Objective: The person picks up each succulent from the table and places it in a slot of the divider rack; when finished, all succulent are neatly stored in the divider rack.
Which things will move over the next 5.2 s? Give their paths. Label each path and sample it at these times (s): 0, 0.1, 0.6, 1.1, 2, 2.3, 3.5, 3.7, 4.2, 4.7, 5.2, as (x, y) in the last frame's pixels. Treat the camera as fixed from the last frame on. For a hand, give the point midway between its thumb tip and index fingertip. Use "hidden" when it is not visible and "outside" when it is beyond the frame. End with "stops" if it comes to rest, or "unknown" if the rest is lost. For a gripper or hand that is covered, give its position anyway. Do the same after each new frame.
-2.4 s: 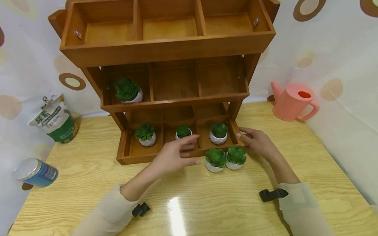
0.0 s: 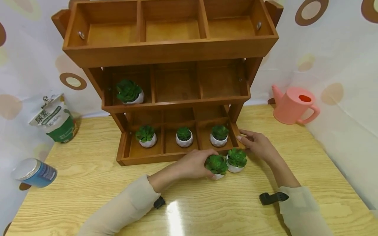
green succulent in white pot: (216, 167) (215, 166) (206, 157) (199, 134) (177, 85) (179, 82) (183, 87) stops
left hand: (221, 164) (220, 164) (212, 156) (204, 133) (182, 86) (184, 82) (187, 87) (186, 87) (188, 86) (190, 87) (202, 109)

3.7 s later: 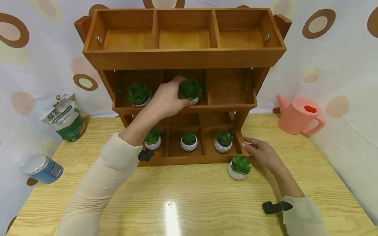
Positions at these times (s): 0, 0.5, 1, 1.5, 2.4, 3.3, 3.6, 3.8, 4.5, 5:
left hand: (194, 92) (196, 91) (198, 92) (210, 114) (229, 145) (243, 158) (243, 159) (244, 161) (246, 163) (250, 166)

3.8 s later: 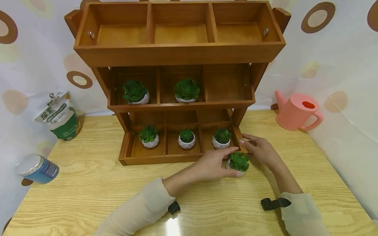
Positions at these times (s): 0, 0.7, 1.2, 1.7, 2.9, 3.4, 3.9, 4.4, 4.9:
green succulent in white pot: (239, 164) (240, 165) (242, 167) (242, 168) (243, 166) (238, 154) (238, 150) (237, 139) (235, 126)
left hand: (242, 158) (244, 161) (249, 163) (249, 164) (247, 163) (242, 153) (242, 149) (241, 140) (238, 126)

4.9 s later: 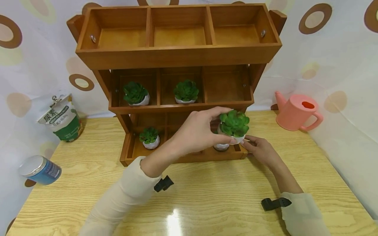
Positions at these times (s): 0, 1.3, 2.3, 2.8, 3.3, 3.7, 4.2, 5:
green succulent in white pot: (234, 127) (229, 88) (237, 83) (237, 86) (237, 88) (237, 88) (235, 89) (234, 90)
left hand: (237, 126) (231, 89) (240, 82) (239, 87) (239, 88) (238, 89) (238, 89) (245, 88)

